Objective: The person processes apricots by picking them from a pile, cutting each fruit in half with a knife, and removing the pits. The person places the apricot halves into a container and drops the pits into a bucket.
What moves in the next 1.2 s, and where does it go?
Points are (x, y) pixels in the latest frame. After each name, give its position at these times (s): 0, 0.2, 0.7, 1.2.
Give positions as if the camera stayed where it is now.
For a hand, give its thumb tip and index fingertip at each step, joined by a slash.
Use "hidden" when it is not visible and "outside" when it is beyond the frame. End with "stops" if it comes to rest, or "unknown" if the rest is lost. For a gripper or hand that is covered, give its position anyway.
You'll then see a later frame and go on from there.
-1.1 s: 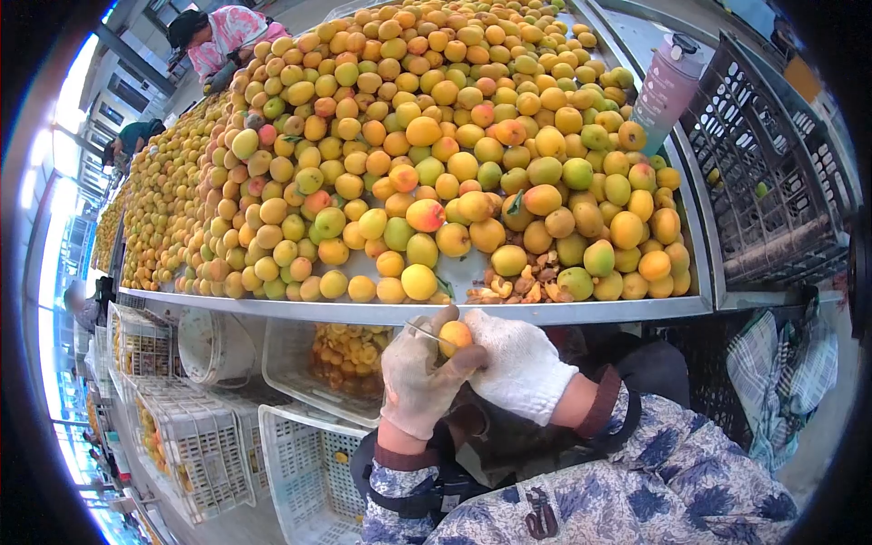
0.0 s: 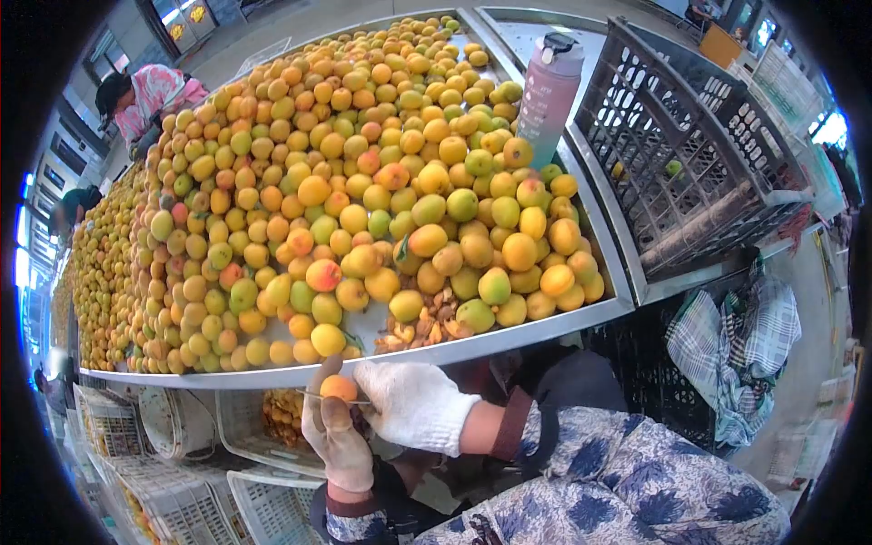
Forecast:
orange apricot: (338, 391) (348, 392) (359, 397) (361, 397)
small thin-bladed knife: (349, 401) (348, 402) (352, 404) (367, 405)
left hand: (335, 398)/(338, 361) (341, 402)/(346, 364) (390, 402)/(357, 375) (380, 397)/(359, 370)
right hand: (370, 404)/(363, 384) (376, 396)/(372, 377) (373, 409)/(372, 392) (382, 411)/(370, 400)

